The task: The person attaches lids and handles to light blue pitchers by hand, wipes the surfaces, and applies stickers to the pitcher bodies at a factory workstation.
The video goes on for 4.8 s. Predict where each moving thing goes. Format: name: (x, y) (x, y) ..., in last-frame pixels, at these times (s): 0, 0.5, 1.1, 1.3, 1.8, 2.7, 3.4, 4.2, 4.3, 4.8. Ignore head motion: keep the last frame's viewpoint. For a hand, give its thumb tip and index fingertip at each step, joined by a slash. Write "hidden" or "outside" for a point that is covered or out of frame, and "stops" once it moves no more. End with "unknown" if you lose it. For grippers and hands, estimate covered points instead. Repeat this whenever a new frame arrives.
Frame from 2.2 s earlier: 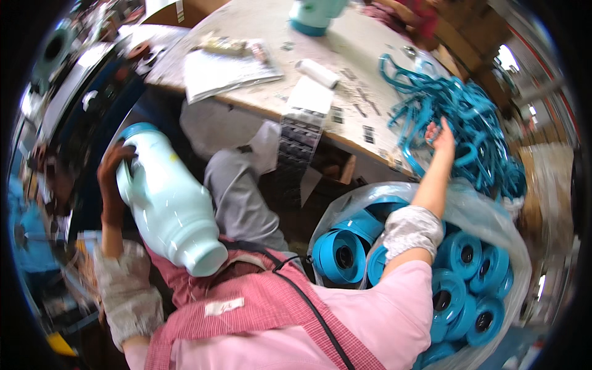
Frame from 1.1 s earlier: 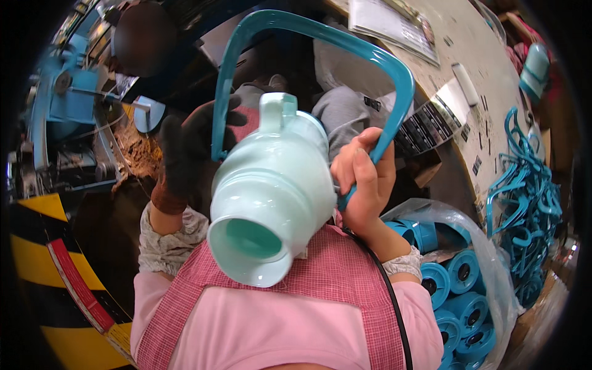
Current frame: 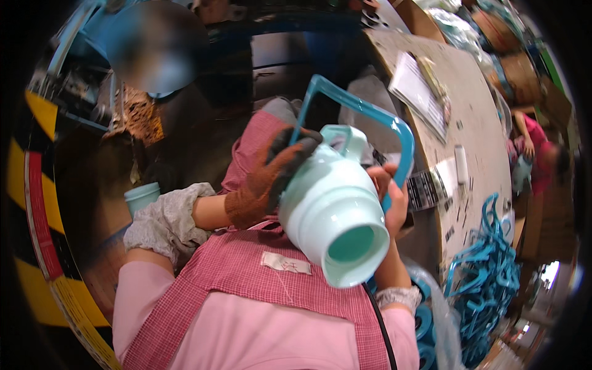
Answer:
light blue pitcher: (331, 199) (250, 150) (225, 179) (245, 176) (254, 117) (351, 126) (348, 110) (334, 134) (322, 136) (295, 150)
teal carrying handle: (361, 104) (333, 167) stops
teal round screw-on lid: hidden hidden (354, 165) (354, 165) (400, 107) (402, 36) (383, 34) (443, 14) hidden (436, 109)
left hand: (308, 162)/(317, 144) (201, 111)/(204, 98) (247, 68)/(269, 57) (292, 103)/(305, 96) (277, 17)/(277, 21) (361, 80)/(358, 30) (328, 80)/(352, 35) (338, 99)/(363, 50) (335, 95)/(354, 45) (319, 79)/(327, 52)
right hand: (393, 185)/(385, 166) (274, 101)/(273, 100) (252, 136)/(237, 109) (321, 110)/(318, 99) (402, 108)/(398, 107) (429, 112)/(419, 84) (417, 83)/(401, 77) (352, 104)/(381, 68) (345, 89)/(369, 60) (335, 54)/(334, 59)

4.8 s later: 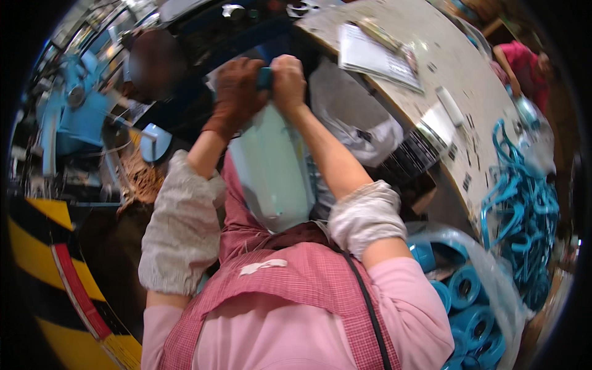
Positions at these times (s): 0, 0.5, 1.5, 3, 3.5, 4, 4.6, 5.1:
light blue pitcher: (270, 165) (401, 180) (306, 64) (255, 113) (212, 94) (303, 122) (478, 84) (526, 77)
light blue pitcher: (168, 255) (168, 255) (168, 255) (168, 255) (168, 255) (168, 255) (168, 255) (181, 274)
teal round screw-on lid: (264, 78) (345, 71) outside (223, 8) (179, 9) (319, 37) hidden hidden
left hand: (260, 93)/(253, 66) (239, 76)/(235, 57) (236, 95)/(242, 45) (256, 107)/(239, 67) (188, 105)/(187, 74) (263, 166)/(251, 135) (249, 145)/(245, 125) (181, 260)/(162, 257)
right hand: (264, 64)/(268, 67) (273, 54)/(268, 48) (313, 50)/(306, 47) (265, 65)/(273, 62) (287, 51)/(260, 44) (315, 222)/(327, 184) (483, 103)/(472, 99) (400, 32)/(392, 25)

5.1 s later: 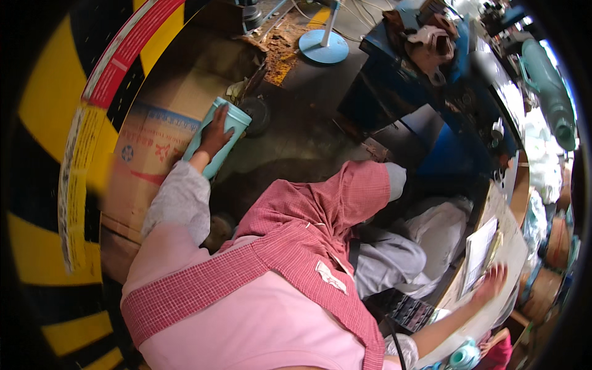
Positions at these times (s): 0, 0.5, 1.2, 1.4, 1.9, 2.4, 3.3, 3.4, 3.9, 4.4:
light blue pitcher: (216, 139) (386, 137) (459, 302) (477, 285) (521, 324) (510, 265) (384, 215) (388, 218) (427, 186) (484, 307)
black label sticker: hidden hidden hidden hidden (420, 324) (419, 332) (359, 266) (359, 265) (373, 250) hidden
left hand: (229, 131)/(224, 108) (302, 168)/(308, 167) (467, 294)/(487, 277) (488, 306)/(500, 303) (531, 268)/(550, 268) unknown
right hand: (499, 278)/(503, 268) (425, 167)/(394, 143) (411, 281)/(422, 272) (433, 308)/(437, 308) (417, 325)/(422, 327) (418, 330)/(421, 333) (363, 264)/(379, 252) (362, 261)/(376, 255) (416, 248)/(416, 252) (454, 319)/(457, 313)

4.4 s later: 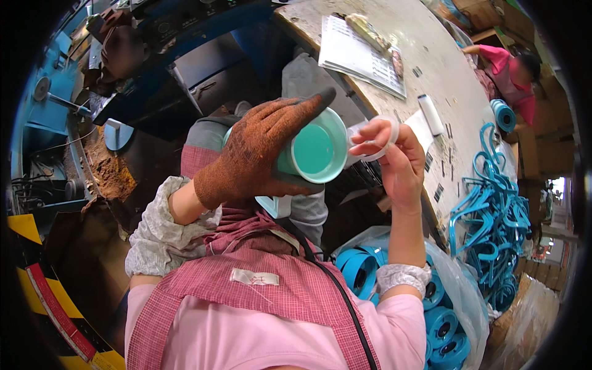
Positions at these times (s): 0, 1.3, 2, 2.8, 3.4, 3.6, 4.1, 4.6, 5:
light blue pitcher: (287, 157) (334, 29) (267, 139) (229, 121) (243, 123) (257, 129) (301, 99) outside hidden
light blue pitcher: hidden hidden hidden hidden hidden hidden hidden (234, 46) (263, 150)
small black scraper: hidden hidden (352, 43) (264, 138) (350, 63) (368, 50) hidden hidden hidden
clear lettering decal: hidden hidden (351, 47) (252, 140) (266, 129) hidden hidden hidden hidden
left hand: (309, 186)/(329, 95) (283, 9)/(256, 4) (297, 63)/(288, 59) (220, 174)/(233, 103) (226, 161)/(261, 129) (237, 157)/(282, 135) outside (266, 157)/(272, 143) (295, 121)/(300, 92)
right hand: (387, 148)/(378, 140) (408, 74)/(407, 67) (353, 52)/(352, 42) (272, 159)/(263, 132) (319, 130)/(303, 106) (370, 62)/(369, 44) (391, 43)/(367, 12) outside unknown

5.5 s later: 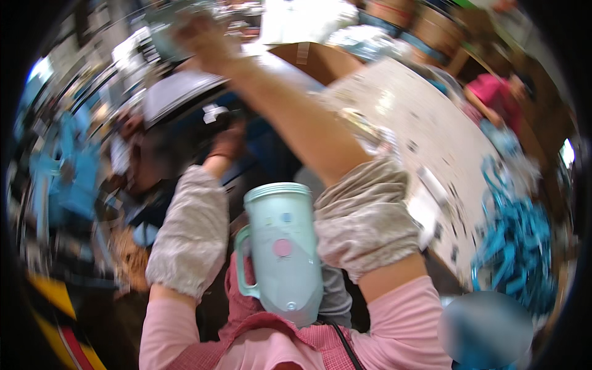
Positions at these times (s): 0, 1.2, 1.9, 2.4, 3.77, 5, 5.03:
light blue pitcher: (176, 30) (189, 60) stops
light blue pitcher: (282, 252) (276, 256) (277, 259) (408, 205) (498, 160) stops
light blue pitcher: hidden hidden hidden hidden (149, 311) (299, 282) (295, 280)
left hand: (239, 141)/(240, 124) (222, 180)/(233, 179) (226, 196)/(233, 184) (187, 221)/(189, 206) (187, 337)/(185, 334) (234, 311)/(211, 284) (226, 307)/(203, 283)
right hand: (181, 64)/(171, 37) (448, 336)/(471, 320) (419, 312)/(424, 293) (470, 211)/(472, 194) (207, 299)/(204, 292) (333, 206)/(333, 199) (333, 208)/(333, 201)

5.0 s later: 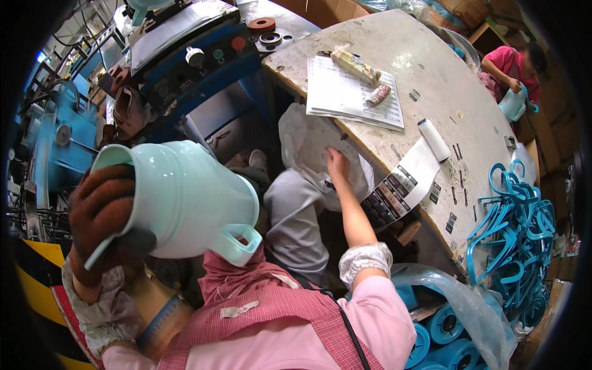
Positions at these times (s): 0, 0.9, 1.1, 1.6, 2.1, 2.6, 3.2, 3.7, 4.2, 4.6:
light blue pitcher: (180, 202) (241, 233) (246, 229) (261, 228) (255, 241) (268, 242) (243, 203) (245, 214) (242, 213) (248, 207)
black label sticker: hidden hidden hidden hidden hidden hidden (409, 174) (275, 263) (263, 264) hidden
translucent white sealing ring: hidden hidden (323, 167) (343, 180) hidden hidden hidden hidden hidden hidden
left hand: (157, 236)/(135, 207) (253, 226)/(253, 183) (261, 247)/(235, 189) (282, 250)/(263, 169) (309, 266)/(308, 194) (308, 279)/(321, 227) (213, 103)/(226, 90) (213, 130)/(227, 132) (205, 138)/(221, 138) (213, 116)/(218, 117)
right hand: (332, 154)/(332, 147) (331, 157)/(330, 156) (322, 160)/(324, 157) (343, 183)/(338, 188) (320, 243)/(307, 235) (321, 271)/(307, 259) (413, 177)/(418, 176) (284, 264)/(280, 247) (263, 261)/(268, 244) (385, 110)/(376, 99)

